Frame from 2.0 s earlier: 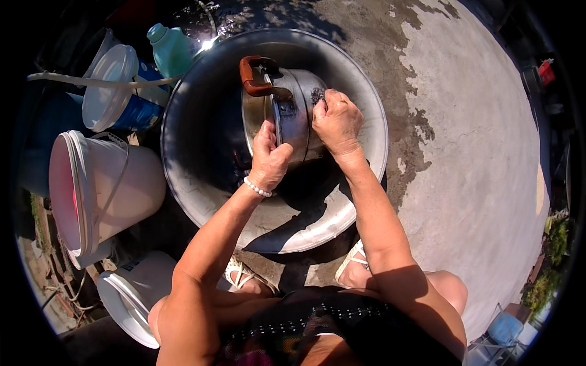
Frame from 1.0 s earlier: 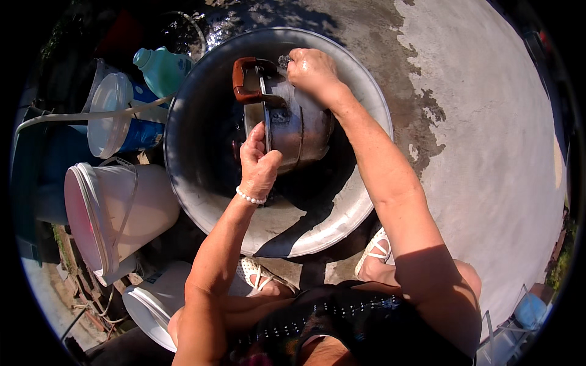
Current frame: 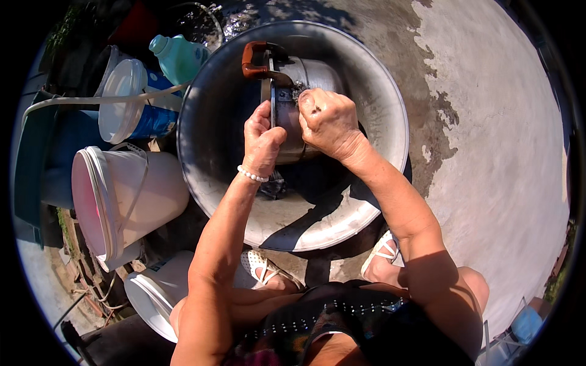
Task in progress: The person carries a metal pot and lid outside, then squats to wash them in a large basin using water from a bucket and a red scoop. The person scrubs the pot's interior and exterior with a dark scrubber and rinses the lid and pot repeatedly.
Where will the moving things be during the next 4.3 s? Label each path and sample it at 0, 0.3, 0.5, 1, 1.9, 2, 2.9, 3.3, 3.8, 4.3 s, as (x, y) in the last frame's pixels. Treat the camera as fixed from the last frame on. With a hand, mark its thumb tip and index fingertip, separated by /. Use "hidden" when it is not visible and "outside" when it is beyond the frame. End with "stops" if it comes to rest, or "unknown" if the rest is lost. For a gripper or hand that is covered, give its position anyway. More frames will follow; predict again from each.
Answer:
metal pot with brown handles: (298, 110) (297, 108) (293, 104) (284, 102) (277, 84) (278, 89) (287, 93) (280, 91) (281, 91) (286, 91)
dark steel wool scrubber: (299, 92) (298, 83) (289, 73) (238, 60) (267, 104) (251, 79) (266, 48) (281, 56) (285, 42) hidden
left hand: (284, 132)/(290, 107) (291, 121)/(293, 96) (295, 111)/(294, 73) (287, 125)/(283, 114) (281, 132)/(279, 119) (282, 132)/(281, 120) (287, 129)/(284, 119) (284, 130)/(278, 120) (283, 130)/(278, 121) (289, 131)/(283, 123)
right hand: (305, 112)/(304, 106) (307, 99)/(308, 94) (300, 84)/(304, 81) (247, 66)/(247, 50) (281, 111)/(267, 94) (263, 83)/(252, 70) (275, 51)/(278, 50) (289, 69)/(291, 65) (291, 46)/(293, 45) (274, 41)/(275, 41)

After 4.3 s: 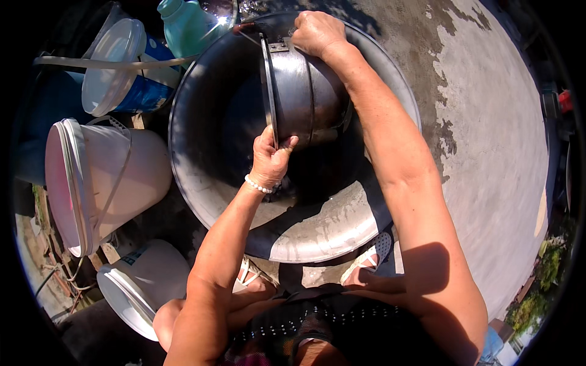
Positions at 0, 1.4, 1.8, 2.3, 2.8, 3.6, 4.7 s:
metal pot with brown handles: (302, 93) (295, 83) (301, 104) (308, 110) (305, 110) (306, 117) (304, 105)
dark steel wool scrubber: hidden (272, 90) (285, 62) (281, 49) (278, 49) (257, 59) (293, 31)
left hand: (297, 137)/(293, 128) (293, 137)/(291, 126) (301, 149)/(299, 139) (307, 149)/(307, 141) (305, 146)/(303, 139) (303, 140)/(300, 134) (302, 140)/(298, 135)
right hand: (300, 35)/(300, 34) (281, 102)/(274, 86) (294, 65)/(294, 57) (287, 54)/(290, 56) (288, 50)/(289, 53) (267, 65)/(267, 59) (296, 33)/(299, 30)

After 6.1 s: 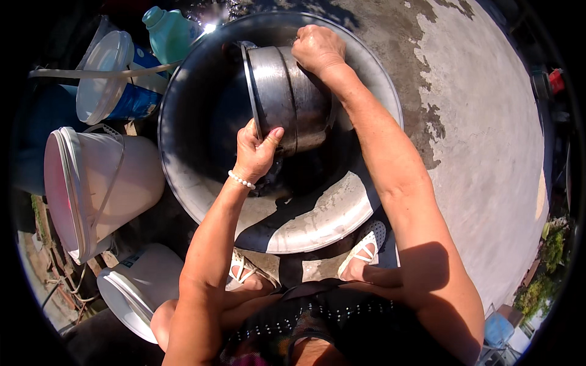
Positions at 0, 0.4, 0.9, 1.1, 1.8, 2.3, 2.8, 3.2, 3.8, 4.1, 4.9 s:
dark steel wool scrubber: (297, 39) (275, 47) (272, 49) (287, 107) (265, 44) (265, 47) (293, 59) (302, 61) (317, 80) (273, 46) (390, 63)
right hand: (299, 42)/(303, 45) (282, 52)/(285, 57) (280, 54)/(285, 56) (289, 113)/(289, 99) (272, 48)/(276, 50) (276, 49)/(279, 51) (298, 71)/(300, 64) (308, 73)/(311, 68) (310, 97)/(311, 87) (290, 39)/(291, 40) (397, 59)/(395, 58)

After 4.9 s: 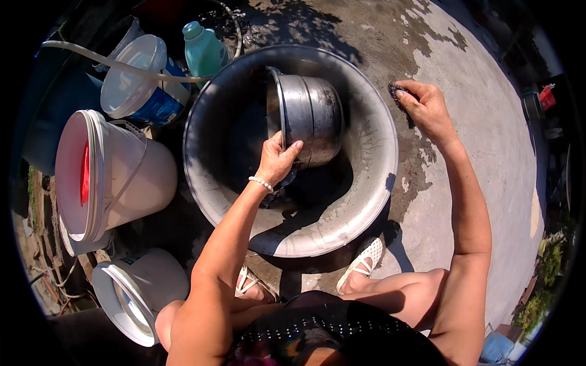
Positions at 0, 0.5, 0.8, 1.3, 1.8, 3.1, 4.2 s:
metal pot with brown handles: (306, 119) (331, 129) (298, 115) (317, 121) (316, 115) (316, 123) (319, 118)
dark steel wool scrubber: (397, 94) (328, 90) (356, 91) (451, 108) (301, 124) (287, 115) (304, 83)
left hand: (302, 142)/(300, 139) (300, 197)/(301, 157) (296, 171)/(300, 149) (293, 160)/(298, 136) (293, 164)/(304, 141) (291, 160)/(300, 142) (294, 160)/(306, 139)
right hand: (402, 91)/(401, 91) (329, 96)/(329, 94) (469, 136)/(466, 133) (440, 114)/(434, 89) (309, 118)/(312, 118) (297, 113)/(296, 105) (310, 90)/(308, 88)

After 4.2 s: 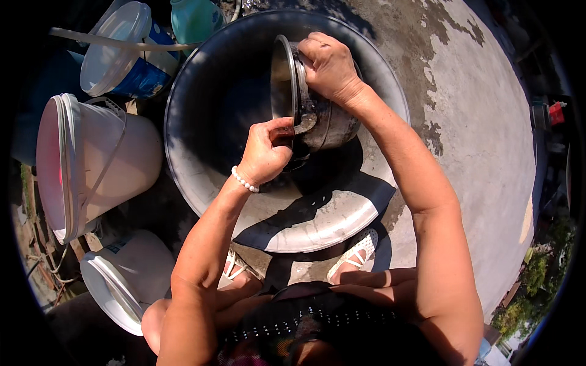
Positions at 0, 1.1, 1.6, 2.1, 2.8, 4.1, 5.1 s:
metal pot with brown handles: (316, 99) (313, 91) (306, 106) (281, 118) (274, 120) (288, 115) (289, 120)
dark steel wool scrubber: (299, 57) (301, 101) (351, 84) (324, 84) (264, 89) (316, 85) (313, 93)
left hand: (284, 148)/(299, 124) (275, 156)/(292, 132) (242, 139)/(259, 118) (202, 134)/(222, 122) (206, 134)/(228, 123) (245, 119)/(259, 104) (264, 98)/(270, 89)
right hand: (307, 65)/(305, 62) (314, 101)/(313, 99) (348, 78)/(346, 81) (325, 109)/(326, 106) (269, 90)/(269, 75) (320, 95)/(318, 83) (304, 95)/(308, 85)

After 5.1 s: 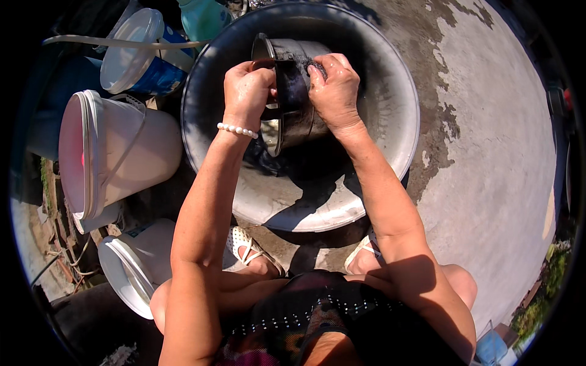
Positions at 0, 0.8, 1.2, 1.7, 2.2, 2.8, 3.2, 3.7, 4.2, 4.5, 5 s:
metal pot with brown handles: (295, 96) (291, 94) (298, 96) (296, 92) (292, 89) (294, 94) (292, 92) (296, 95) (297, 94) (298, 95) (306, 93)
dark steel wool scrubber: (317, 70) (292, 86) (306, 83) (309, 81) (296, 71) (319, 58) (302, 75) (298, 61) (298, 62) (295, 63) (349, 66)
left hand: (269, 76)/(275, 68) (276, 86)/(277, 75) (275, 84)/(276, 73) (274, 80)/(275, 67) (276, 83)/(276, 72) (279, 92)/(278, 75) (280, 88)/(279, 75) (277, 87)/(278, 75) (275, 92)/(277, 79) (275, 97)/(277, 81) (270, 91)/(278, 75)
right hand: (308, 73)/(311, 64) (296, 84)/(294, 78) (314, 80)/(314, 71) (309, 85)/(306, 68) (293, 71)/(299, 71) (311, 63)/(317, 62) (299, 70)/(306, 69) (294, 68)/(303, 67) (300, 63)/(302, 58) (297, 63)/(299, 58) (346, 66)/(346, 62)

